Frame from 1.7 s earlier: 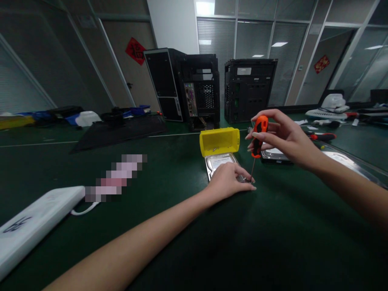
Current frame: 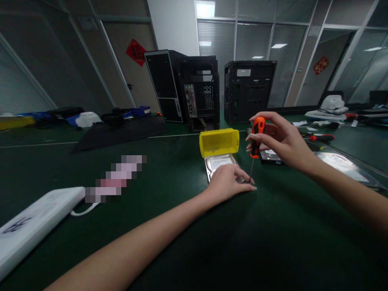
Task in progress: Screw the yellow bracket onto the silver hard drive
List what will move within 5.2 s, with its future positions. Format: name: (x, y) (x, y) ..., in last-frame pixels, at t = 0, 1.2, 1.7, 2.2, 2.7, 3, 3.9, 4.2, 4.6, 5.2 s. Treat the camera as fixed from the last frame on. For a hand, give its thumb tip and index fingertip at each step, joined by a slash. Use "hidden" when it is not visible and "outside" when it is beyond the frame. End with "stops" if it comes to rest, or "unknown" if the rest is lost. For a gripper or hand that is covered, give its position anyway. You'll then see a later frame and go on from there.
right hand: (257, 141)/(252, 121) (255, 138)/(255, 126) (261, 122)/(254, 127) (261, 124)/(250, 118) (263, 124)/(261, 124) (262, 119)/(255, 123) (260, 123)/(262, 127) (268, 112)/(255, 127) (263, 118)/(258, 128) (265, 115)/(250, 130)

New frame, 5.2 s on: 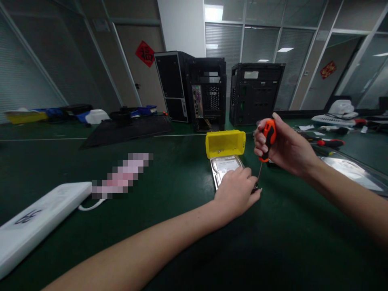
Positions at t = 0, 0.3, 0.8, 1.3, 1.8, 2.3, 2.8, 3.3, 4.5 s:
right hand: (278, 116)/(262, 131) (272, 124)/(268, 130) (278, 116)/(262, 130) (269, 127)/(268, 129) (281, 119)/(269, 132) (275, 123)/(268, 131) (276, 119)/(264, 130) (276, 121)/(266, 127) (283, 115)/(271, 132)

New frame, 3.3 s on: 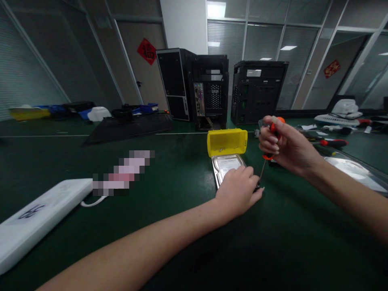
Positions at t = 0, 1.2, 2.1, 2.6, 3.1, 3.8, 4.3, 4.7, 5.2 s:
orange and black screwdriver: (271, 146) (273, 145) (273, 147) (272, 146) (277, 144) (274, 145) (275, 144) (275, 143) (287, 136)
left hand: (265, 190)/(256, 183) (268, 188)/(257, 183) (267, 191)/(257, 183) (265, 192)/(256, 183) (264, 191)/(256, 183) (264, 191)/(256, 183) (267, 192)/(257, 183) (267, 189)/(255, 183) (260, 167)/(253, 158)
right hand: (280, 118)/(269, 124) (287, 113)/(274, 130) (273, 125)/(272, 131) (284, 117)/(274, 129) (278, 123)/(279, 131) (282, 117)/(276, 124) (288, 110)/(279, 127) (284, 109)/(276, 124) (296, 114)/(288, 118)

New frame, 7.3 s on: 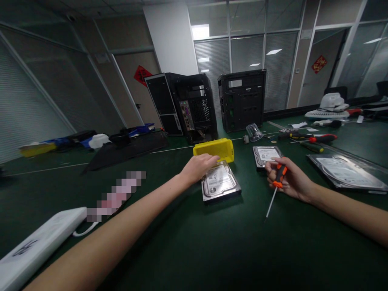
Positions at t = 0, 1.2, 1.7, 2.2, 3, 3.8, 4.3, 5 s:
left hand: (215, 164)/(217, 161) (201, 174)/(204, 168) (200, 175)/(202, 167) (200, 175)/(203, 171) (198, 182)/(201, 178) (200, 181)/(203, 179) (196, 189)/(202, 187) (197, 190)/(200, 189)

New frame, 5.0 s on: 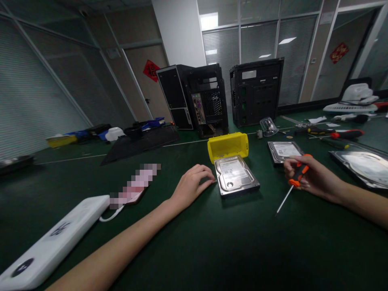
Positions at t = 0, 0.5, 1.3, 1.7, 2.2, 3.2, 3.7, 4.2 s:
left hand: (213, 181)/(216, 181) (213, 180)/(216, 180) (214, 176)/(217, 173) (213, 176)/(217, 174) (216, 178)/(219, 174) stops

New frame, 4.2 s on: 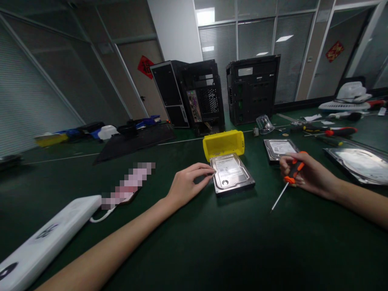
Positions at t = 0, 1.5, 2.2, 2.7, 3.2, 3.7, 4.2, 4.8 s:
orange and black screwdriver: (289, 180) hidden (226, 144) (224, 144) (216, 143) (203, 144) stops
left hand: (211, 179)/(217, 172) (211, 174)/(212, 181) (210, 174)/(208, 188) (211, 174)/(208, 188) (212, 171)/(209, 189) (210, 174)/(209, 188) (212, 173)/(213, 171) (213, 172)/(214, 173)

